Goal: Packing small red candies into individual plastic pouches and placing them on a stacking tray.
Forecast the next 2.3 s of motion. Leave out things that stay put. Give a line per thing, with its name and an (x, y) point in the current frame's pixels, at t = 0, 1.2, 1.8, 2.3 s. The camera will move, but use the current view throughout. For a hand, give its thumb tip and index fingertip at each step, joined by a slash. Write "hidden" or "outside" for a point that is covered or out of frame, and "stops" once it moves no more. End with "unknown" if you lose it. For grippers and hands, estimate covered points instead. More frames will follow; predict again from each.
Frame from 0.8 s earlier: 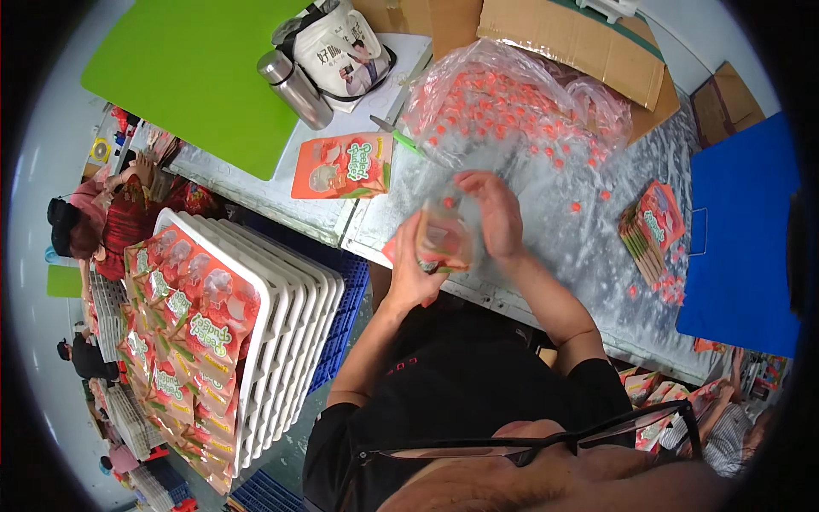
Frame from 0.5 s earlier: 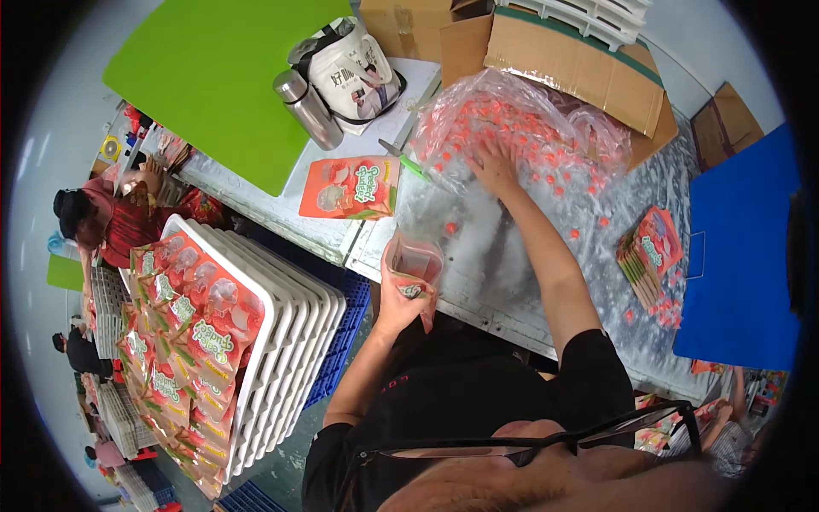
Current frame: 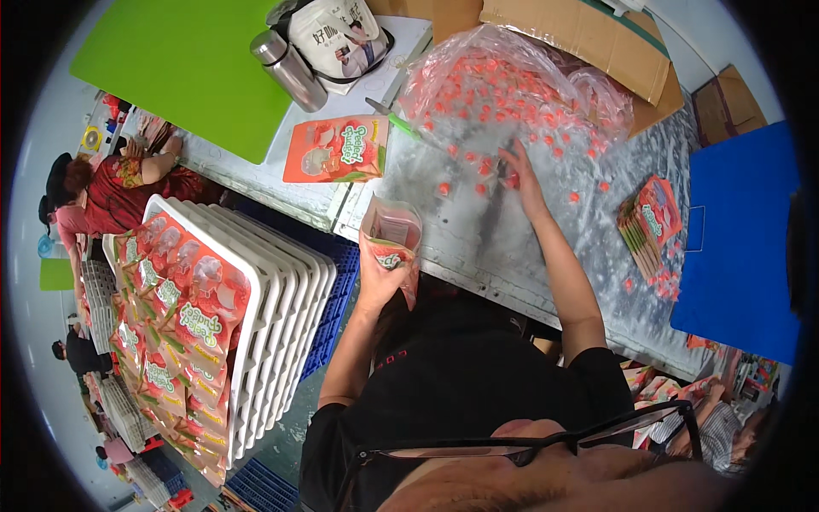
red printed candy pouch: (390, 247) (391, 247) (407, 237) (430, 229)
handful of small red candies: (504, 174) (478, 201) hidden hidden
left hand: (407, 259)/(375, 214) (409, 258)/(384, 226) (434, 249)/(392, 201) (443, 253)/(419, 199)
right hand: (521, 159)/(505, 145) (479, 209)/(475, 181) (504, 176)/(507, 171) (471, 162)/(462, 166)

